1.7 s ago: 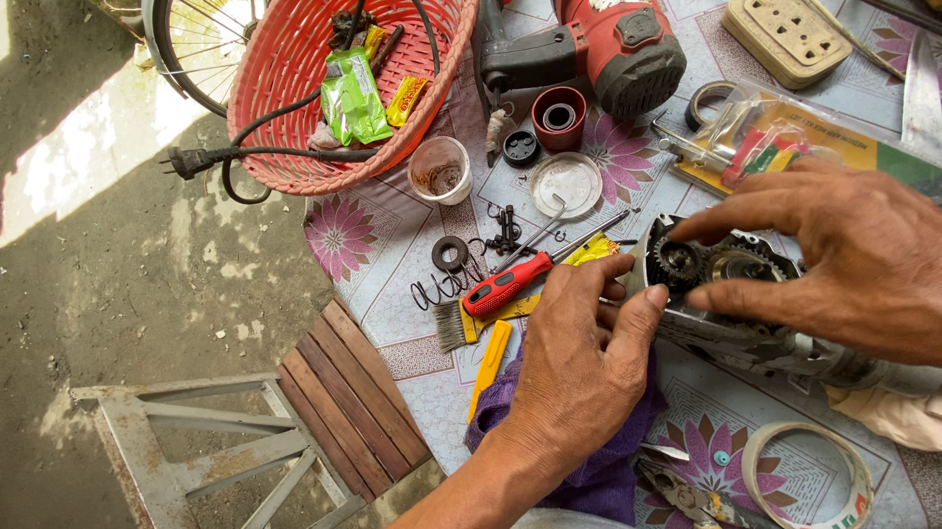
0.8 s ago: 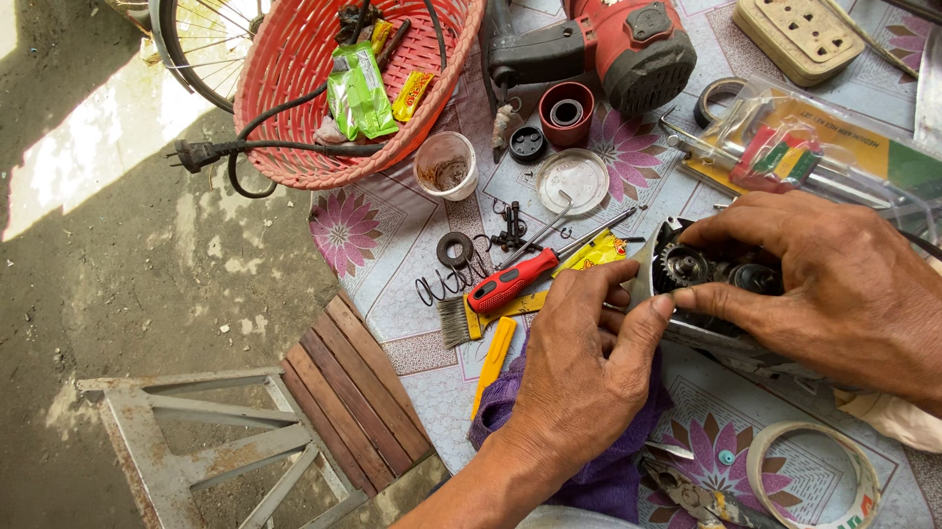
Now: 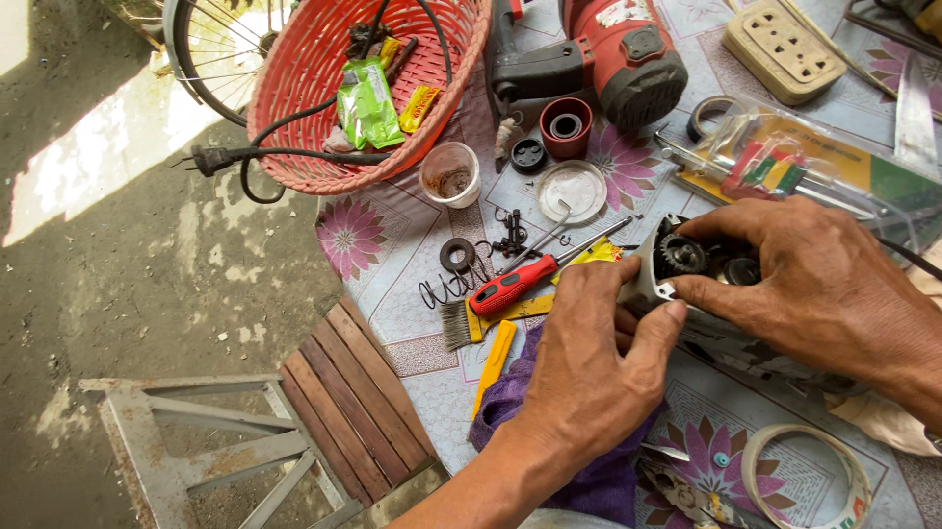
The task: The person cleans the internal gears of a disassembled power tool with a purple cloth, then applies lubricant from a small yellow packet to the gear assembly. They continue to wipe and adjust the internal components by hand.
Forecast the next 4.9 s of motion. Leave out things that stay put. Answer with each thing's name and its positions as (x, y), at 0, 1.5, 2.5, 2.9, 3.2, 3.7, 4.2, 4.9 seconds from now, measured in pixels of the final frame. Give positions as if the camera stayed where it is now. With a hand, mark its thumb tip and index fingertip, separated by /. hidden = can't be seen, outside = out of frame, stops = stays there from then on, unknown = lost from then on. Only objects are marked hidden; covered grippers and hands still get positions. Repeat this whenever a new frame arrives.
grey metal gearbox housing: (740, 314) (746, 319) (739, 322) (736, 320) (732, 321) (729, 317) (718, 321) (704, 315)
small steel gear: (681, 254) (687, 252) (688, 261) (683, 261) (683, 264) (689, 269) (704, 278) (709, 281)
left hand: (680, 310)/(639, 262) (687, 297)/(647, 271) (677, 308)/(639, 275) (673, 305)/(637, 275) (670, 313)/(633, 276) (663, 314)/(627, 276) (657, 321)/(620, 273) (644, 321)/(613, 282)
right hand: (673, 285)/(689, 237) (702, 284)/(702, 228) (698, 270)/(714, 253) (695, 269)/(712, 251) (697, 279)/(708, 257) (699, 281)/(706, 263) (716, 290)/(717, 274) (722, 290)/(744, 276)

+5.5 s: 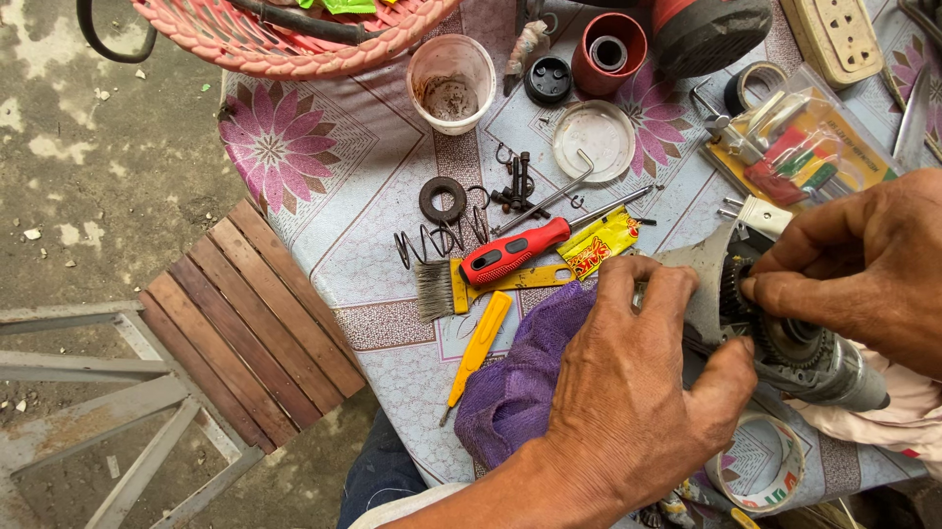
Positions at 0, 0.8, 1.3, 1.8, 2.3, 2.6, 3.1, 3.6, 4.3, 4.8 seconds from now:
grey metal gearbox housing: (770, 326) (784, 336) (775, 332) (777, 345) (782, 341) (779, 339) (774, 333) (764, 326) (768, 323) (788, 339)
tiny black retaining clip: (503, 153) (503, 153) (503, 153) hidden hidden hidden hidden hidden (525, 165) (728, 248)
left hand: (746, 353)/(691, 283) (745, 357)/(691, 287) (675, 308)/(644, 289) (576, 252)/(563, 245) (540, 208)/(529, 189) (538, 200)/(513, 188) (530, 196)/(525, 185) (520, 170)/(506, 149) (529, 162)/(522, 155) (745, 264)/(740, 251)
right hand: (760, 296)/(769, 283) (748, 295)/(770, 286) (745, 294)/(763, 287) (762, 305)/(777, 295) (767, 305)/(780, 295) (777, 314)/(778, 289) (776, 308)/(769, 292) (764, 308)/(764, 267) (792, 319)/(792, 286) (793, 313)/(797, 286)

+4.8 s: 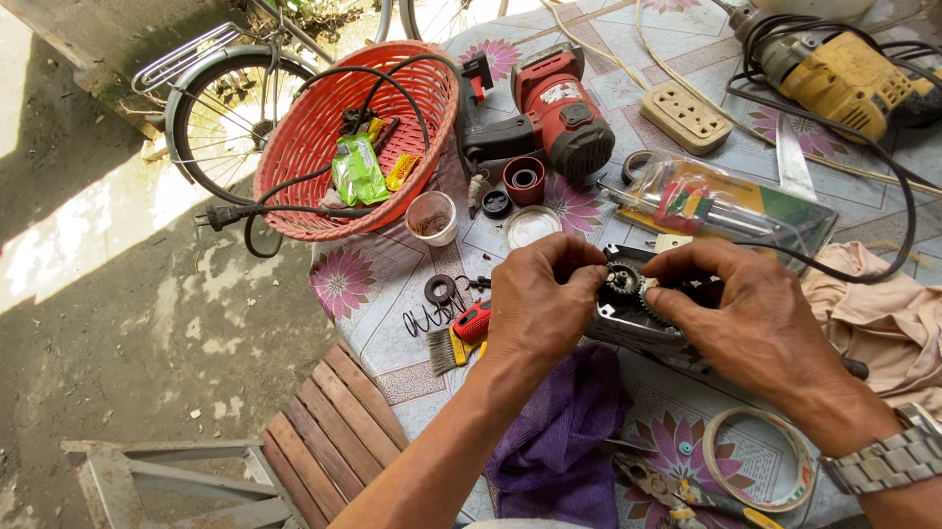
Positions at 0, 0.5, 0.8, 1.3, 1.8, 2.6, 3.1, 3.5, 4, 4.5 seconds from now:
grey metal gearbox housing: (658, 316) (663, 325) (665, 328) (662, 334) (667, 342) (667, 342) (664, 337) (660, 332) (657, 323) (651, 320)
left hand: (594, 267)/(596, 262) (606, 269)/(615, 253) (609, 276)/(614, 259) (605, 289)/(611, 278) (619, 290)/(604, 283) (627, 294)/(609, 284) (613, 295)/(596, 284) (601, 297)/(592, 284) (526, 282)/(533, 274) (510, 297)/(517, 286)
right hand: (642, 293)/(654, 279) (638, 286)/(646, 278) (636, 286)/(644, 277) (635, 293)/(643, 283) (636, 296)/(647, 284) (641, 294)/(649, 285) (640, 295)/(638, 280) stops

